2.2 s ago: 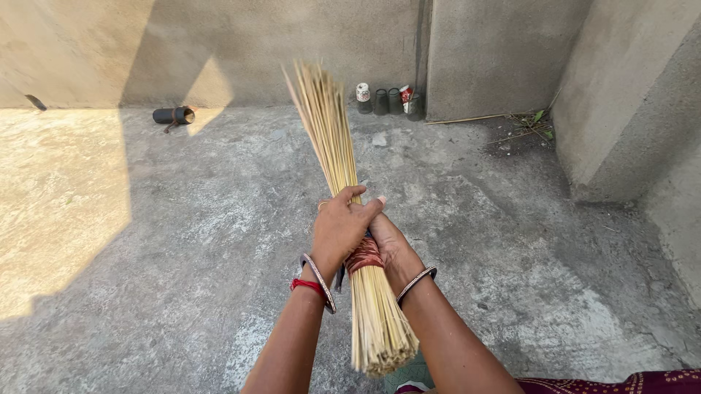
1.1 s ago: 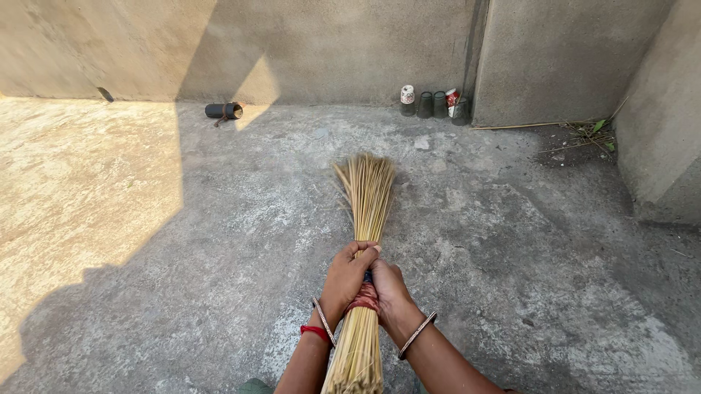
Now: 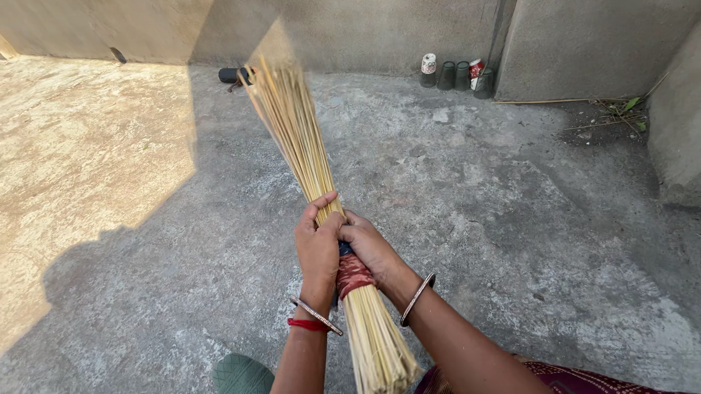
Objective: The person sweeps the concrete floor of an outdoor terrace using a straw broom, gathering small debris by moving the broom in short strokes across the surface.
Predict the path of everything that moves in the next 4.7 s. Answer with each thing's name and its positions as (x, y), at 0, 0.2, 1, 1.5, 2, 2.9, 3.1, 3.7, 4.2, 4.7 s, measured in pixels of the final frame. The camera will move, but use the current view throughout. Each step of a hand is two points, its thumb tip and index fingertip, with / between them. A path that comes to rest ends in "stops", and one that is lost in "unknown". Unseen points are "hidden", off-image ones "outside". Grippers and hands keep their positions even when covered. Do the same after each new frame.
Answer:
straw hand broom: (334, 224) (329, 220) (373, 222) (416, 213) (391, 238) (402, 217) (429, 209) (395, 220) (401, 211) (449, 208)
left hand: (335, 214)/(335, 195) (331, 208)/(328, 196) (394, 225)/(370, 206) (417, 230)/(398, 208) (394, 236)/(391, 227) (408, 225)/(394, 209) (419, 225)/(414, 207) (408, 229)/(385, 207) (403, 205)/(390, 186) (433, 229)/(409, 204)
right hand: (330, 231)/(321, 219) (330, 221)/(322, 220) (374, 225)/(364, 229) (406, 220)/(406, 210) (383, 234)/(380, 238) (400, 216)/(396, 221) (419, 207)/(420, 202) (394, 220)/(389, 223) (397, 207)/(388, 198) (442, 204)/(437, 203)

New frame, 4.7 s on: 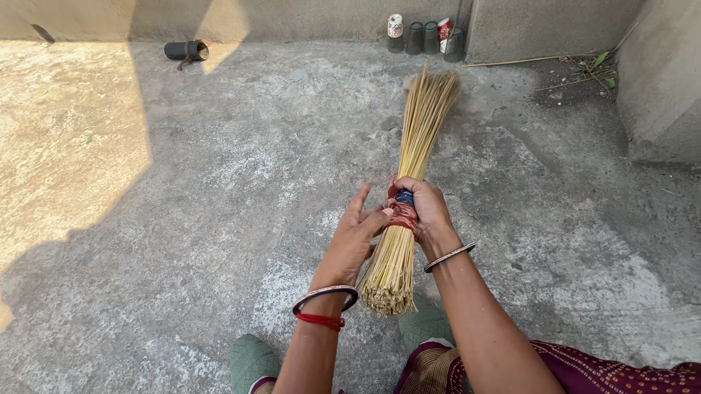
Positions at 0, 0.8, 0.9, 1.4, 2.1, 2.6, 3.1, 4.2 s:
straw hand broom: (407, 188) (400, 194) (402, 195) (351, 211) (264, 163) (148, 279) (122, 254) (53, 235)
left hand: (388, 214)/(365, 189) (387, 226)/(372, 200) (380, 219)/(367, 197) (371, 211)/(343, 196) (260, 172)/(260, 162) (158, 260)/(134, 290) (112, 280)/(125, 277) (51, 223)/(59, 226)
right hand: (400, 185)/(395, 184) (389, 189)/(383, 191) (393, 191)/(386, 188) (358, 211)/(354, 216) (255, 163)/(251, 158) (158, 263)/(153, 279) (123, 268)/(118, 266) (79, 227)/(63, 232)

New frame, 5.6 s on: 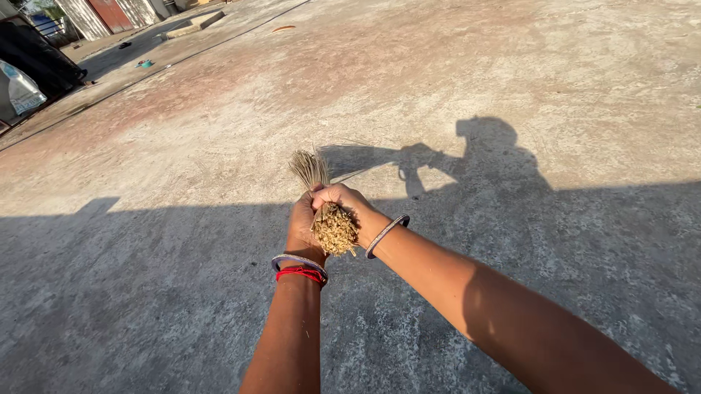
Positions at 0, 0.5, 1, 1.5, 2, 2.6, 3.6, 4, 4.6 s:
straw hand broom: (321, 194) (346, 216) (388, 185) (310, 186) (333, 190) (368, 183) (332, 161) (340, 201) (265, 237)
left hand: (319, 194)/(326, 186) (328, 219)/(337, 215) (370, 192)/(379, 185) (313, 185)/(318, 178) (334, 197)/(334, 192) (351, 193)/(354, 189) (321, 178)/(332, 161) (303, 222)/(315, 209) (220, 269)/(237, 252)
right hand: (317, 203)/(315, 196) (324, 233)/(328, 231) (362, 204)/(368, 192) (320, 193)/(312, 189) (330, 199)/(330, 196) (343, 196)/(347, 198) (324, 169)/(319, 161) (308, 206)/(312, 207) (225, 259)/(236, 248)

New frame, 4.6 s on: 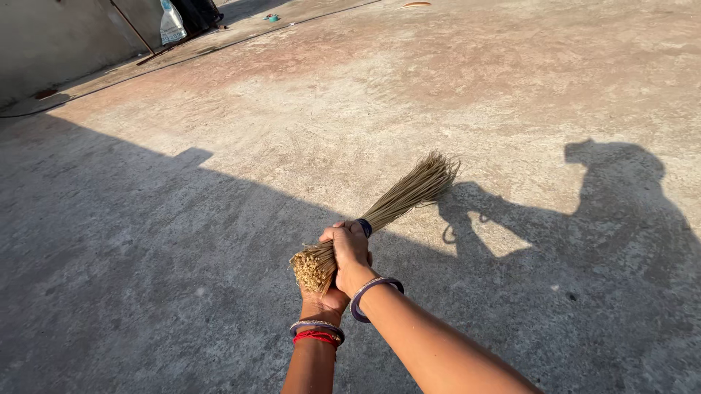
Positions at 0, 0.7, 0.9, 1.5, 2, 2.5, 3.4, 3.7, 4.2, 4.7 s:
straw hand broom: (366, 224) (290, 206) (254, 201) (366, 164) (376, 138) (335, 127) (325, 182) (342, 149) (331, 153) (355, 169)
left hand: (313, 242)/(333, 231) (203, 219)/(222, 212) (222, 216)/(238, 207) (345, 159)/(355, 164) (356, 144)/(366, 140) (342, 127)/(347, 122) (313, 198)/(316, 188) (333, 170)/(339, 168) (340, 170)/(336, 168) (356, 176)/(358, 183)
right hand: (324, 235)/(336, 227) (227, 201)/(247, 196) (230, 206)/(241, 202) (355, 169)/(361, 173) (363, 153)/(363, 152) (347, 132)/(344, 130) (307, 203)/(314, 195) (328, 171)/(332, 161) (336, 169)/(336, 159) (354, 177)/(354, 171)

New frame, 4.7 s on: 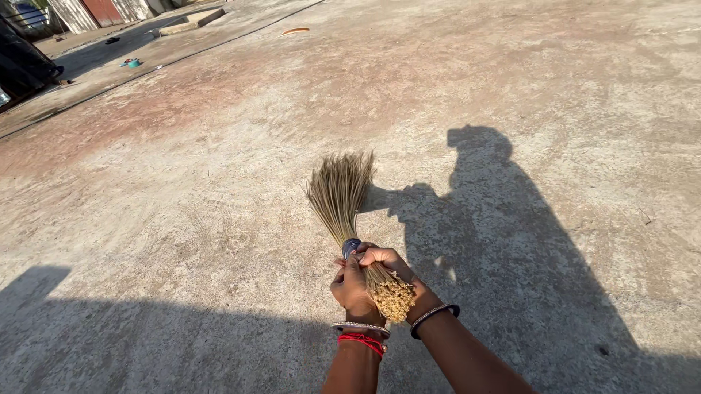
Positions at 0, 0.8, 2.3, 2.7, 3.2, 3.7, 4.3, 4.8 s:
straw hand broom: (350, 243) (317, 215) (280, 221) (292, 256) (299, 246) (292, 236) (296, 243) (307, 270)
left hand: (352, 250)/(351, 255) (315, 218)/(323, 211) (302, 235)/(294, 235) (297, 261)/(299, 256) (295, 259)/(298, 250) (297, 257)/(304, 251) (304, 261)/(307, 255) (318, 284)/(322, 278)
right hand: (362, 260)/(356, 250) (316, 221)/(317, 221) (308, 243)/(300, 230) (303, 275)/(299, 267) (295, 268)/(298, 258) (302, 271)/(297, 255) (305, 275)/(298, 260) (325, 298)/(315, 285)

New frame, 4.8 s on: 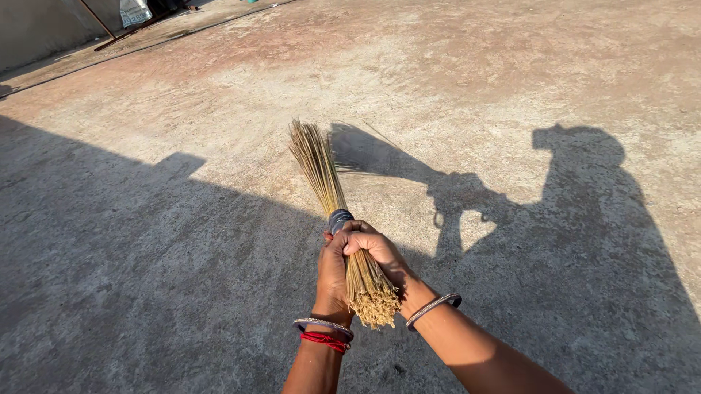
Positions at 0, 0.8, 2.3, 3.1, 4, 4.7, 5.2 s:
straw hand broom: (338, 218) (344, 193) (387, 151) (479, 157) (499, 247) (440, 222) (326, 183)
left hand: (346, 236)/(352, 231) (347, 220)/(354, 218) (319, 205)/(331, 198) (421, 180)/(431, 176) (473, 213)/(467, 206) (387, 217)/(395, 222) (327, 193)/(328, 190)
right hand: (349, 247)/(342, 233) (345, 235)/(339, 218) (371, 184)/(376, 168) (456, 193)/(463, 179) (445, 271)/(456, 262) (393, 237)/(401, 229) (328, 220)/(329, 208)

